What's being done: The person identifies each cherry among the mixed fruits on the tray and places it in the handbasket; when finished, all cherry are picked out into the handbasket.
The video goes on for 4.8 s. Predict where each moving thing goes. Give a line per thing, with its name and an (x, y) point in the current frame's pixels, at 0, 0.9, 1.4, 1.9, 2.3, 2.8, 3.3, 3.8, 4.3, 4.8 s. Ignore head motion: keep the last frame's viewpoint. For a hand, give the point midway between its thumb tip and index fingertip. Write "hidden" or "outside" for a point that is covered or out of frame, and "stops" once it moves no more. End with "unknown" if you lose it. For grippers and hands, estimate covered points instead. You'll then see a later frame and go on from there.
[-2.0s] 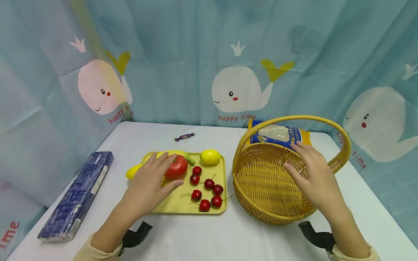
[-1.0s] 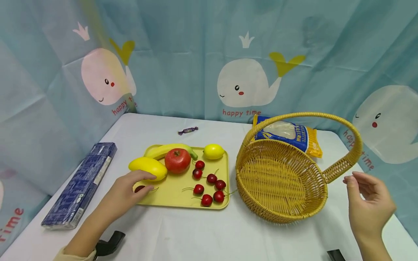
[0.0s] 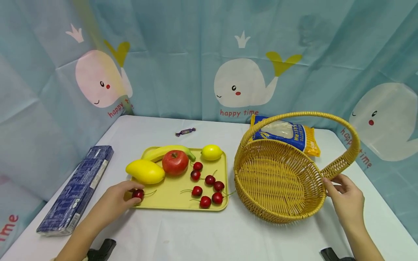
dark red cherry: (138, 194) (139, 195) (143, 192) (172, 183) (215, 179) (249, 180) (264, 186) (264, 192) (264, 194) (262, 198)
left hand: (137, 196) (139, 198) (143, 195) (172, 187) (215, 183) (250, 182) (266, 188) (264, 196) (262, 199) (263, 191)

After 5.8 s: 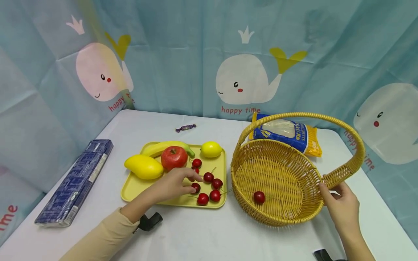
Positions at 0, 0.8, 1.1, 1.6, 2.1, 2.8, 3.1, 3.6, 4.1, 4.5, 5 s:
red cherry: (195, 188) (193, 189) (194, 189) (197, 177) (217, 172) (257, 177) (264, 175) (261, 182) (257, 185) stops
left hand: (194, 187) (192, 192) (192, 192) (196, 180) (216, 175) (257, 179) (265, 178) (263, 184) (256, 188) (257, 188) (260, 182)

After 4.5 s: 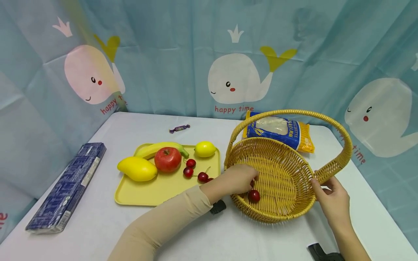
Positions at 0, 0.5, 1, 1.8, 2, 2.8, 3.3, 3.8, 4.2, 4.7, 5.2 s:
bright red cherry: (197, 199) (197, 199) (197, 199) (197, 199) (197, 199) (197, 197) (198, 190) (214, 183) (238, 182) (270, 189) (277, 198)
left hand: (251, 186) (253, 180) (209, 180) (197, 202) (198, 202) (195, 201) (196, 193) (213, 187) (238, 185) (272, 192) (278, 203)

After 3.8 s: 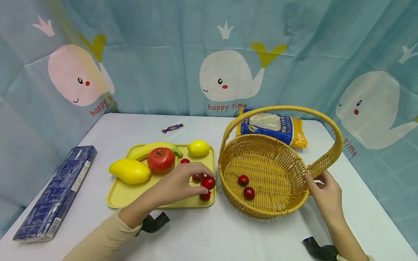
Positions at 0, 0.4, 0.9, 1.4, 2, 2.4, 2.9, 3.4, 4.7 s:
bright red cherry: (208, 183) (232, 181) (265, 186) (272, 195) (269, 204) stops
left hand: (207, 187) (232, 184) (266, 190) (273, 200) (271, 209) (274, 199) (227, 185) (201, 188) (202, 198)

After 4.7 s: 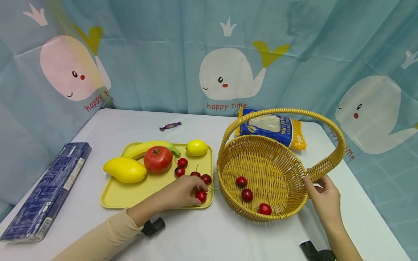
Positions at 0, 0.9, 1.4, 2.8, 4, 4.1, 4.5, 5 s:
red cherry: (201, 196) (206, 182) (238, 186) (264, 196) stops
left hand: (200, 199) (205, 185) (239, 188) (263, 199) (221, 181) (214, 179) (197, 175) (195, 177)

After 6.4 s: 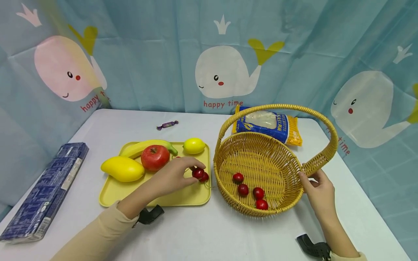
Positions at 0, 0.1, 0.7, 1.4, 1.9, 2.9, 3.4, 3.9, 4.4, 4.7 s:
dark red cherry: (198, 173) (199, 173) (224, 176) (251, 172) (253, 178) (249, 184) stops
left hand: (197, 176) (199, 177) (225, 180) (252, 175) (253, 182) (252, 182) (228, 178) (197, 174) (200, 177) (200, 178)

